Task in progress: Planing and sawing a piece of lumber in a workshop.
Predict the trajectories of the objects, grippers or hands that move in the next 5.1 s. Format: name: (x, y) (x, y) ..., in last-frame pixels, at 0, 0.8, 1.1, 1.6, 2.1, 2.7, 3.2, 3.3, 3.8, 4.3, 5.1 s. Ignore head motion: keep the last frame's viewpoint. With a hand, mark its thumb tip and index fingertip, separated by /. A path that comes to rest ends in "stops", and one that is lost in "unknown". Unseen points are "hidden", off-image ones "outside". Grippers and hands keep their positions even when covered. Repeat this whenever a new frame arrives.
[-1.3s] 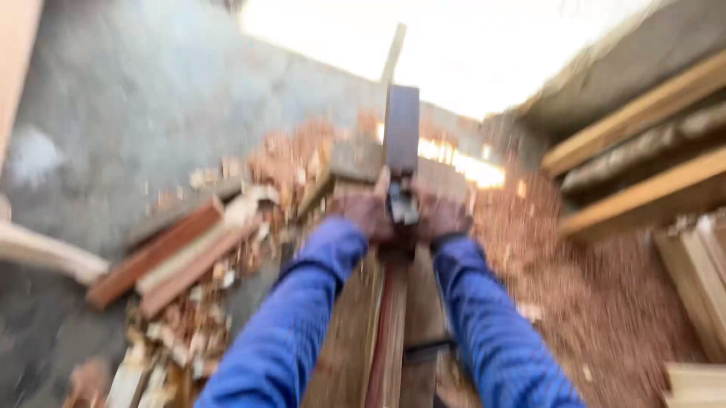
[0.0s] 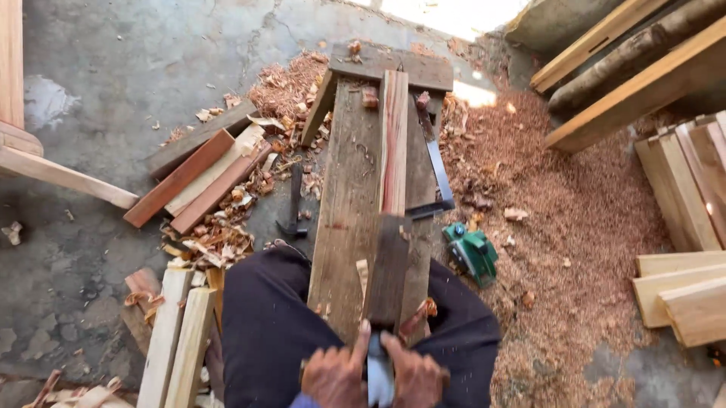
dark wooden hand plane: (383, 323) (409, 46) (406, 41) (388, 241) (398, 104) (393, 83) (379, 288) (379, 248) (392, 74) (391, 63) (392, 233)
left hand: (360, 377)/(359, 318) (411, 98)/(391, 54) (409, 88)/(394, 49) (370, 288)/(367, 230) (396, 157)/(377, 94) (395, 139)/(378, 96) (368, 341)/(357, 285) (371, 292)/(358, 244) (397, 109)/(376, 72) (384, 104)/(380, 42) (391, 292)/(370, 238)
right hand: (381, 361)/(385, 326) (399, 90)/(412, 63) (392, 91)/(412, 49) (396, 277)/(391, 247) (387, 155)/(399, 121) (390, 136)/(400, 91) (384, 326)/(381, 295) (379, 287)/(379, 253) (400, 109)/(399, 93) (386, 111)/(409, 50) (386, 282)/(390, 249)

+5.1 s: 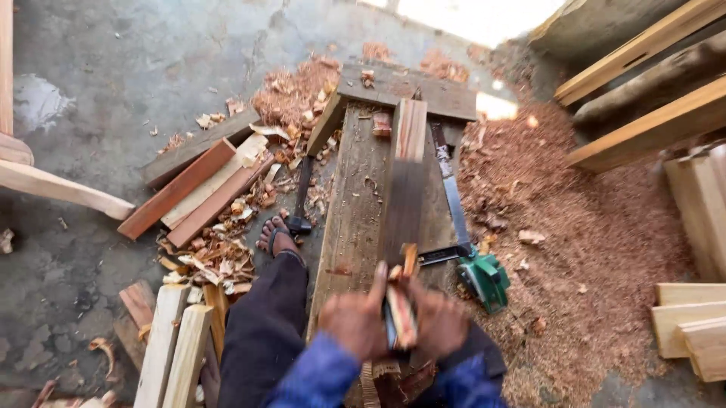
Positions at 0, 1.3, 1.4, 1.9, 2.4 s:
dark wooden hand plane: (400, 266) (415, 86) (410, 127) (400, 304) (412, 64)
left hand: (398, 333)/(376, 272) (390, 132)/(380, 135) (390, 186)/(378, 178) (375, 348)/(378, 303) (410, 119)/(395, 77)
right hand: (392, 320)/(398, 283) (410, 134)/(426, 74) (404, 175)/(419, 127) (409, 326)/(412, 312) (399, 111)/(418, 92)

